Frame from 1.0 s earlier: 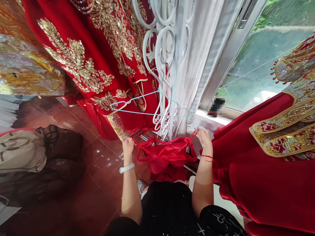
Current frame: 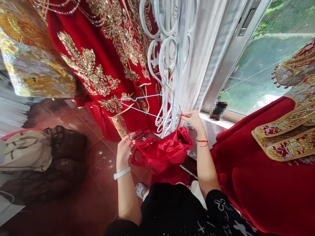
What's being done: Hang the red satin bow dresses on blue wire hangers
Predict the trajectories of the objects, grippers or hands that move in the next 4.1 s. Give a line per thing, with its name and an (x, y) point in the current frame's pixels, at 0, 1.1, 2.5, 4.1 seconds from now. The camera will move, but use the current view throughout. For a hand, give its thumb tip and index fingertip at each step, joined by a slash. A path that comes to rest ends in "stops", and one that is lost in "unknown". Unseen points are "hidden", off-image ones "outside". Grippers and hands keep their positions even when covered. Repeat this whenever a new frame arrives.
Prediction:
red satin bow dress: (164, 153) (171, 151) (164, 156) (169, 149)
left hand: (133, 137)/(132, 135) (148, 118)/(147, 115) (128, 137)/(129, 133) (147, 117)/(147, 116)

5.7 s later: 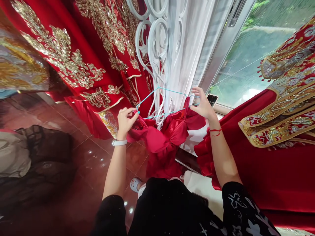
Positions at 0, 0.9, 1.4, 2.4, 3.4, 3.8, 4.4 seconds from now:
red satin bow dress: (164, 140) (158, 138) (157, 139) (166, 139) (171, 140) (173, 137) (168, 134)
left hand: (138, 112)/(137, 112) (127, 125)/(125, 122) (142, 114)/(143, 109) (182, 110)/(180, 112) (183, 110)/(183, 111) (182, 110)/(182, 107) (166, 119)/(164, 117)
right hand: (189, 103)/(189, 93) (135, 116)/(137, 117) (140, 117)/(137, 118) (199, 113)/(197, 114) (191, 97)/(188, 98) (184, 103)/(184, 100) (205, 127)/(202, 126)

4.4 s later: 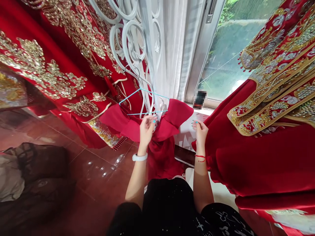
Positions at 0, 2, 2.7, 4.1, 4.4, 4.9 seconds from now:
red satin bow dress: (160, 134) (156, 147) (157, 148) (157, 152) stops
blue wire hanger: (144, 103) (144, 103) (138, 99) (130, 104) stops
left hand: (156, 120)/(154, 118) (112, 130)/(115, 128) (120, 145)/(121, 142) (129, 162)/(131, 164) (129, 165)/(128, 165) (130, 163)/(131, 163)

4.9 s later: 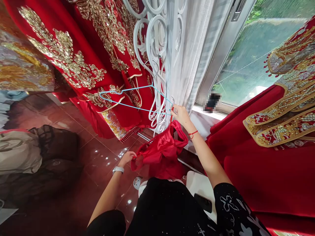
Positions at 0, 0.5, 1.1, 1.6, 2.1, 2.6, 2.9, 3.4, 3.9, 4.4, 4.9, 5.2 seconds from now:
red satin bow dress: (163, 151) (165, 149) (168, 146) (164, 147) (162, 145) (167, 145) (164, 146) (163, 144) (159, 145) (159, 141) (158, 137) (159, 137)
blue wire hanger: (145, 99) (149, 101) (156, 100) (158, 100) (158, 100) (159, 100) (158, 97) (155, 99) (156, 100) (163, 96) (162, 100) (163, 103)
left hand: (135, 157)/(136, 157) (139, 155)/(141, 153) (135, 143)/(135, 142) (124, 128)/(114, 118) (119, 110)/(96, 98) (138, 109)/(137, 92) (141, 116)/(138, 101) (137, 146)/(134, 146) (119, 121)/(117, 117) (137, 110)/(136, 106) (141, 114)/(141, 111) (138, 112)/(140, 111)
right hand: (171, 110)/(171, 112) (179, 107)/(173, 102) (187, 103)/(179, 96) (188, 102)/(180, 96) (189, 101)/(180, 95) (189, 102)/(181, 94) (158, 110)/(152, 100) (140, 114)/(138, 115) (140, 116)/(139, 116) (144, 116)/(142, 116) (145, 117)/(143, 117) (171, 120)/(171, 115)

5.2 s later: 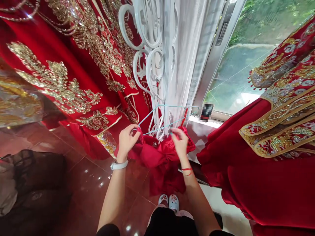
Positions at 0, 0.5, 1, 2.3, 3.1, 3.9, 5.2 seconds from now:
red satin bow dress: (162, 156) (165, 154) (172, 151) (163, 154) (162, 154) (172, 149) (165, 154)
left hand: (138, 132)/(140, 130) (141, 126)/(141, 127) (142, 126)/(140, 127) (131, 133)/(126, 123) (139, 127)/(136, 119) (185, 125)/(183, 123) (147, 136)/(145, 133)
right hand: (173, 135)/(171, 130) (202, 147)/(200, 150) (206, 117)/(205, 115) (167, 124)/(164, 118) (160, 128)/(154, 123) (204, 119)/(203, 121) (199, 132)/(197, 127)

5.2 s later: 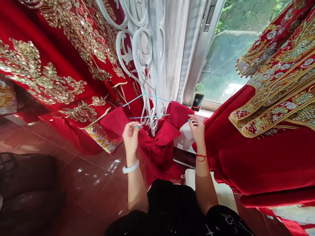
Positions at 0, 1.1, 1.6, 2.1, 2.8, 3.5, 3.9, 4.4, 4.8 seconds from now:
red satin bow dress: (157, 143) (156, 144) (154, 140) (155, 143) (154, 143) (155, 142) (155, 152) (156, 154) (159, 155)
left hand: (138, 126)/(137, 124) (120, 117)/(121, 109) (108, 114)/(108, 104) (104, 122)/(107, 116) (102, 125)/(106, 118) (100, 128)/(102, 121) (117, 139)/(119, 133) (117, 139)/(119, 135) (123, 145)/(124, 142)
right hand: (189, 120)/(187, 116) (175, 109)/(173, 104) (178, 103)/(173, 100) (178, 105)/(173, 106) (177, 105)/(173, 105) (185, 101)/(181, 104) (184, 124)/(181, 124) (183, 128)/(185, 132) (181, 125)/(181, 123)

